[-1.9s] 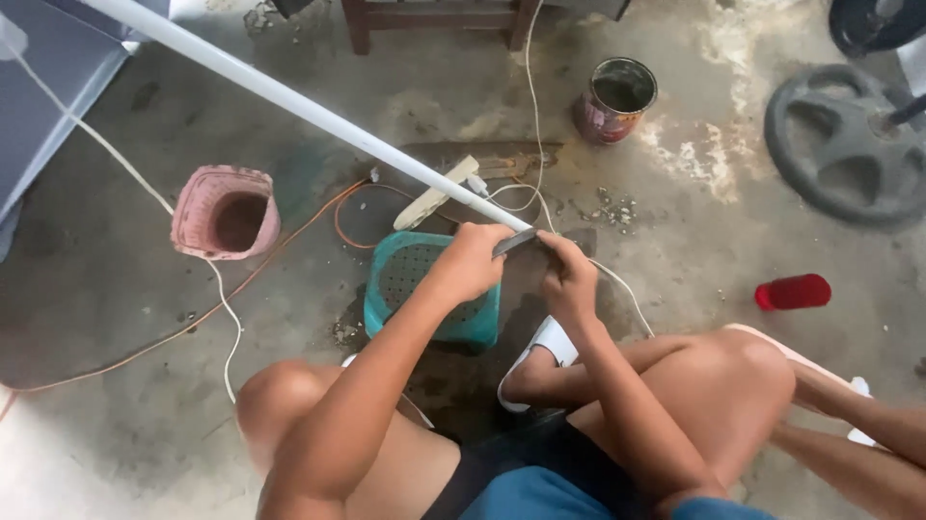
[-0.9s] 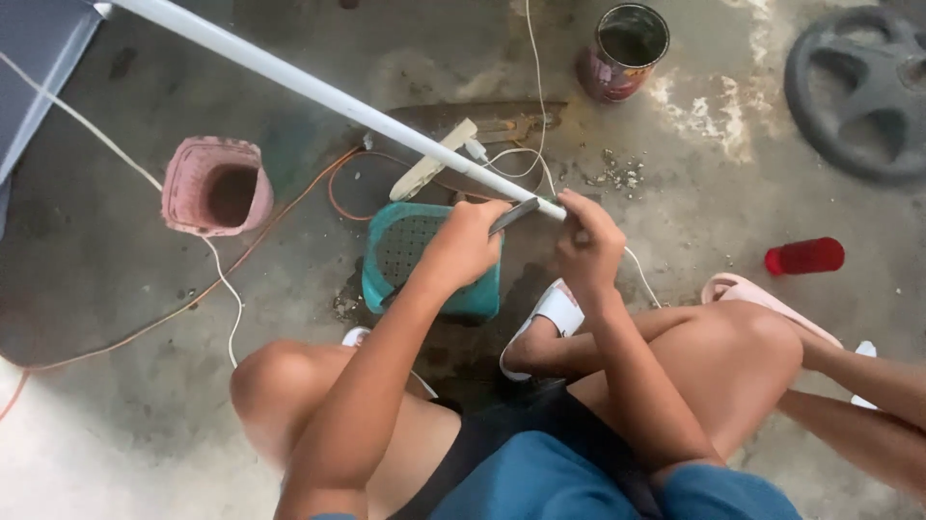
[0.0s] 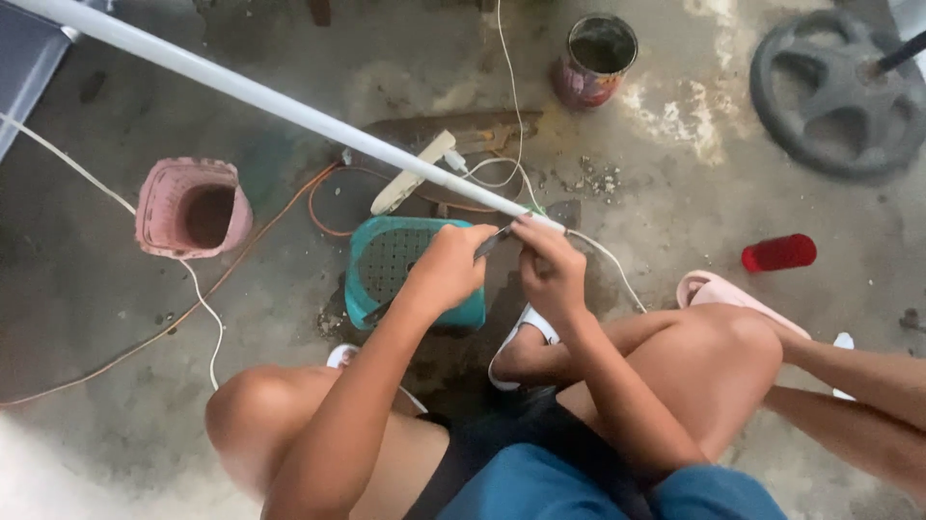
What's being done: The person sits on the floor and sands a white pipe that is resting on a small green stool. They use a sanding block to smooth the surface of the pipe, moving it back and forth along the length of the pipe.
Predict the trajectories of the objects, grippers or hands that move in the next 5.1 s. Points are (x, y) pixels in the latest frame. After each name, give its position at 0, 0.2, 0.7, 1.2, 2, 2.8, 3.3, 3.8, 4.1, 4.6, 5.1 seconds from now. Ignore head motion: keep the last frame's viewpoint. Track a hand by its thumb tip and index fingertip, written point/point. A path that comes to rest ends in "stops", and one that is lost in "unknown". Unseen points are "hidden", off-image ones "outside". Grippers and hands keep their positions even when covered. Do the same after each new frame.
dark round metal lid: (486, 246) (489, 240) (495, 240) (494, 240) (494, 241) (493, 241) (490, 239) (491, 233) (485, 235) (465, 254) (458, 261)
small dark sandpaper piece: (532, 257) (538, 246) (540, 245) (537, 255) (533, 255) (534, 259) (531, 256) (528, 244) (523, 249) (535, 237) (533, 240)
left hand: (479, 256)/(497, 233) (479, 252)/(495, 231) (481, 256)/(499, 234) (483, 253)/(495, 237) (493, 254)/(501, 238) (484, 253)/(495, 232) (487, 249)/(497, 229) (481, 245)/(492, 229) (484, 245)/(492, 231) (470, 242)/(479, 223) (471, 247)/(465, 230)

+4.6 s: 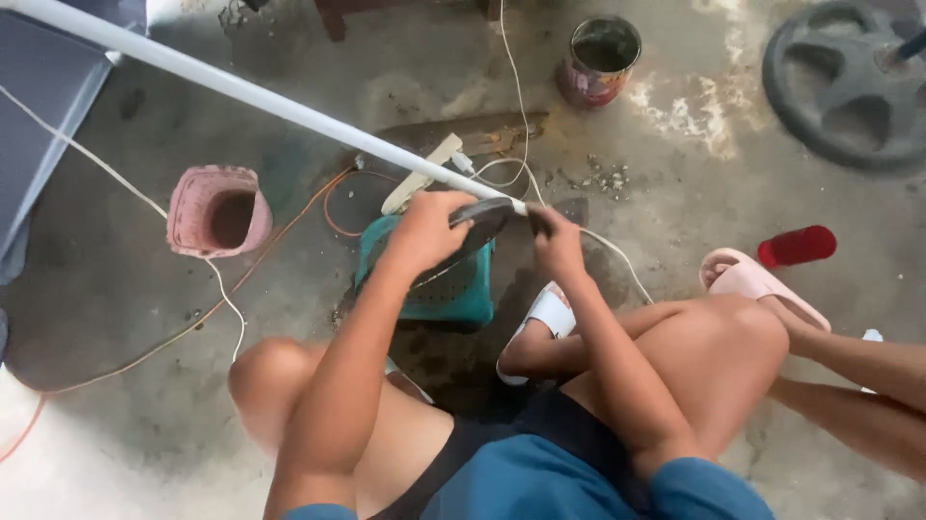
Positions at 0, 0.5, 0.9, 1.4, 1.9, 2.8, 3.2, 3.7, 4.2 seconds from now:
dark round metal lid: (466, 238) (458, 245) (465, 244) (473, 227) (476, 221) (475, 224) (478, 226) (479, 222) (470, 223)
small dark sandpaper piece: (537, 222) (535, 225) (529, 231) (519, 222) (521, 222) (515, 223) (523, 224) (515, 222) (520, 229)
left hand: (467, 224)/(476, 207) (468, 228)/(462, 213) (472, 230)/(468, 216) (476, 224)/(475, 199) (483, 226)/(475, 186) (482, 225)/(480, 192) (479, 225)/(471, 204) (474, 225)/(464, 224) (475, 232)/(467, 213)
right hand: (541, 233)/(523, 208) (539, 235)/(524, 208) (533, 241)/(518, 214) (519, 230)/(514, 198) (521, 227)/(512, 195) (520, 232)/(505, 197) (524, 234)/(512, 202) (516, 232)/(503, 198) (523, 237)/(514, 205)

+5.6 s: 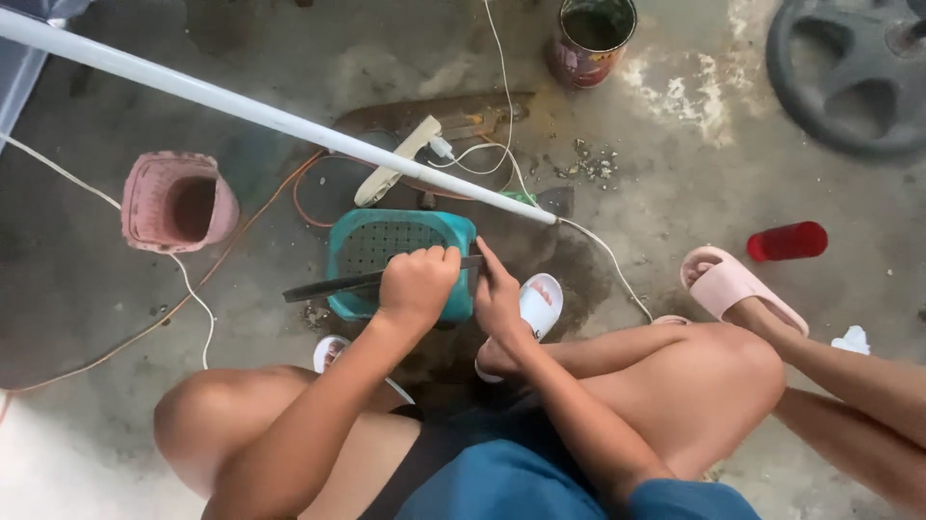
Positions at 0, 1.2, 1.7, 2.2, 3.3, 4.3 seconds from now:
dark round metal lid: (376, 280) (420, 258) (416, 253) (425, 268) (437, 265) (384, 293)
small dark sandpaper piece: (476, 266) (487, 261) (468, 245) (469, 256) (491, 244) (475, 266)
left hand: (435, 257)/(439, 273) (426, 265)/(424, 259) (424, 259)/(401, 257) (437, 273)/(412, 268) (438, 270)/(447, 234) (454, 262)/(460, 200)

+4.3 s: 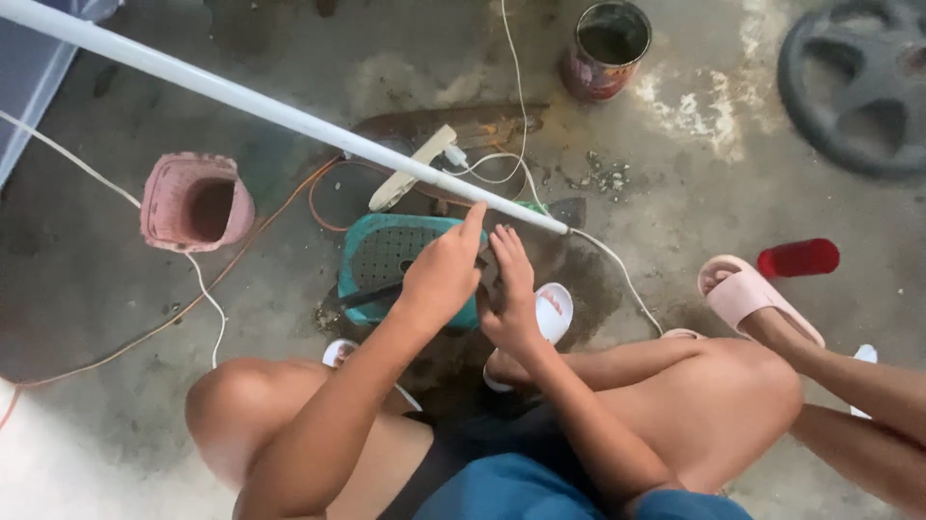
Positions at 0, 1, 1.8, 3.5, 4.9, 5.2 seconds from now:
dark round metal lid: (398, 292) (410, 278) (446, 246) (430, 262) (447, 246) (444, 243)
small dark sandpaper piece: (488, 269) (515, 257) (524, 248) (517, 242) (518, 242) (509, 234)
left hand: (469, 263)/(477, 203) (472, 261)/(469, 195) (458, 255)/(443, 226) outside (466, 236)/(451, 238) (460, 234)/(448, 232)
right hand: (481, 284)/(492, 234) (505, 259)/(504, 228) (517, 252)/(514, 216) (513, 239)/(504, 215) (502, 251)/(518, 208) (496, 258)/(509, 209)

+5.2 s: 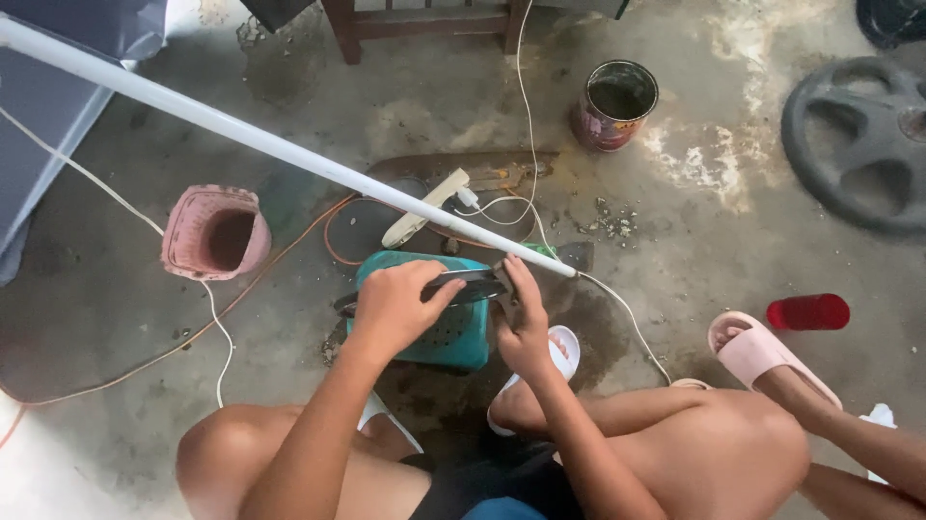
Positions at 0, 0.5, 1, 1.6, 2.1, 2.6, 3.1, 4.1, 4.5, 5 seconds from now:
left hand: (457, 282)/(446, 279) (450, 275)/(438, 267) (460, 281)/(446, 273) (454, 284)/(439, 292) (450, 288)/(431, 298) (450, 291)/(431, 295) (458, 286)/(435, 292) (467, 290)/(443, 309) (459, 284)/(438, 289) (459, 282)/(432, 295)
right hand: (492, 304)/(505, 258) (485, 312)/(512, 262) (480, 311)/(512, 255) (470, 312)/(501, 255) (473, 309)/(505, 257) (481, 306)/(504, 259) (480, 310)/(495, 265) (521, 298)/(520, 271) (501, 303)/(498, 271) (508, 298)/(506, 267)

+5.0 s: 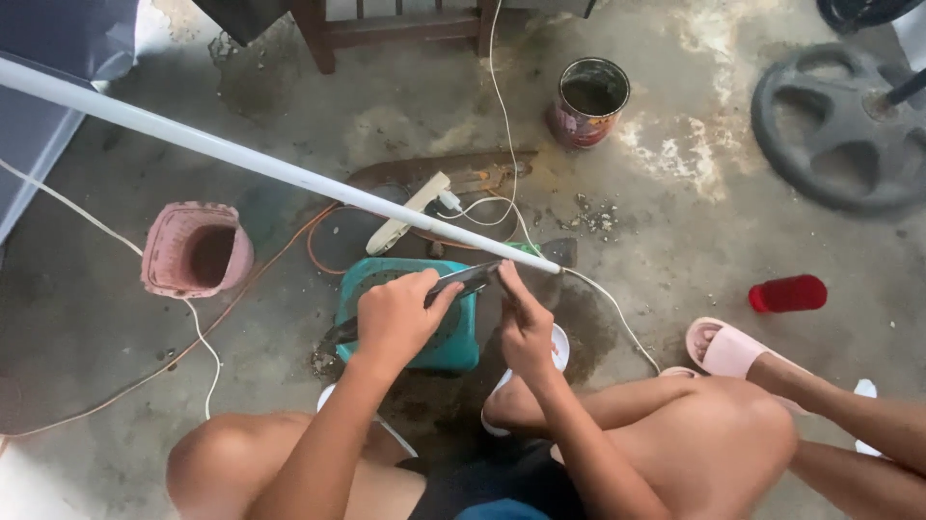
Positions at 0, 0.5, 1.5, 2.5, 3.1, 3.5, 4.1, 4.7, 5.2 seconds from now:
small dark sandpaper piece: (505, 285) (509, 286) (510, 281) (511, 277) (512, 276) (492, 279) (496, 276) (479, 286) (526, 234)
left hand: (454, 285)/(428, 299) (458, 287)/(431, 300) (452, 289)/(432, 301) (460, 290)/(438, 301) (463, 291)/(436, 307) (458, 292)/(439, 300) (459, 291)/(441, 298) (453, 292)/(439, 298) (434, 275)/(431, 281)
right hand: (503, 298)/(499, 267) (507, 297)/(502, 267) (509, 295)/(505, 268) (517, 292)/(511, 264) (522, 295)/(509, 267) (508, 306)/(491, 284) (516, 304)/(497, 277) (506, 315)/(478, 298) (562, 264)/(526, 237)

